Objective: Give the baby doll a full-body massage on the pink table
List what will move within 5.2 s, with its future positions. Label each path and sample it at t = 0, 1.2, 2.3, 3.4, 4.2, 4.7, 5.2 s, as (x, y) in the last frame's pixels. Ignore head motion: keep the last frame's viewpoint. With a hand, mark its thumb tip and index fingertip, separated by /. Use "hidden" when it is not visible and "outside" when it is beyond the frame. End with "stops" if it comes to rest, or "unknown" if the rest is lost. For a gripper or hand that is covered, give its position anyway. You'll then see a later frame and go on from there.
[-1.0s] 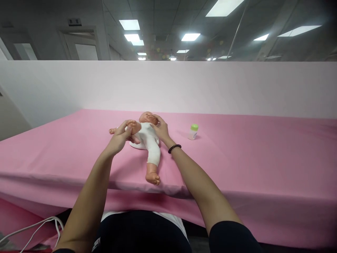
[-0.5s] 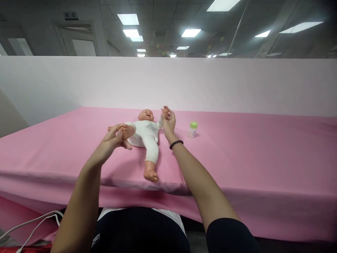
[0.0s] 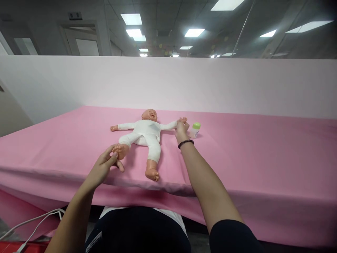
left hand: (121, 150)/(124, 147) (119, 156)/(123, 153) (125, 166)/(127, 158) (120, 126)/(116, 127) (130, 116)/(128, 116) (137, 121)/(137, 119) (124, 119)/(121, 120)

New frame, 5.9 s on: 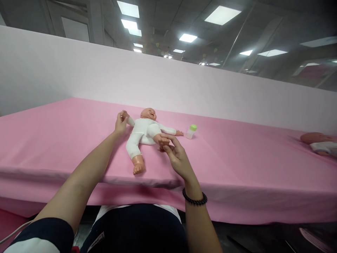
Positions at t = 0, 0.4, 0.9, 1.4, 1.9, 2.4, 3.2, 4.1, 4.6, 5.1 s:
right hand: (163, 145)/(160, 137) (166, 162)/(162, 153) (151, 141)/(146, 134) (170, 167)/(165, 159) (149, 139)/(144, 133) (170, 169)/(163, 164) (159, 149)/(155, 139) (151, 136)/(145, 132) (169, 161)/(163, 154) (169, 165)/(163, 157)

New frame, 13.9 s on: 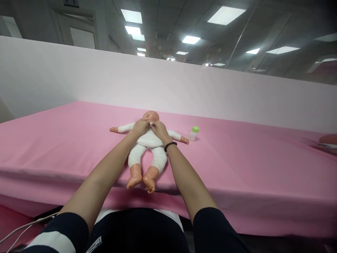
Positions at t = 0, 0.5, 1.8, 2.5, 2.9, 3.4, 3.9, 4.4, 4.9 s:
left hand: (148, 126)/(152, 125) (147, 130)/(148, 130) (149, 134)/(147, 134) (148, 137)/(147, 136) (149, 139)/(147, 139) (148, 141)/(148, 141) (149, 137)/(147, 137) (149, 135)/(148, 133) (151, 132)/(148, 131)
right hand: (152, 127)/(150, 127) (152, 129)/(150, 130) (152, 134)/(151, 135) (154, 138)/(151, 138) (153, 140)/(151, 140) (153, 141)/(151, 141) (154, 137)/(151, 137) (154, 135)/(152, 135) (154, 133)/(154, 134)

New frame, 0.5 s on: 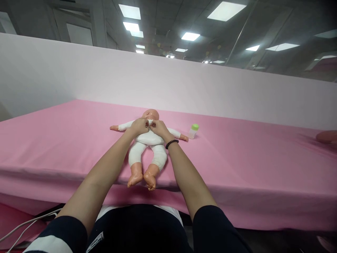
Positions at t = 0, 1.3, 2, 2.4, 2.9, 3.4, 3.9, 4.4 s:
left hand: (147, 127)/(148, 128) (149, 131)/(147, 132) (148, 134)/(147, 134) (149, 136)/(147, 136) (147, 138)/(148, 138) (149, 135)/(147, 134) (149, 133)/(147, 131) (151, 129)/(148, 129)
right hand: (151, 127)/(150, 128) (152, 131)/(151, 132) (153, 136)/(150, 135) (153, 137)/(151, 137) (153, 139)/(151, 138) (154, 134)/(151, 135) (154, 133)/(152, 133) (154, 131)/(154, 131)

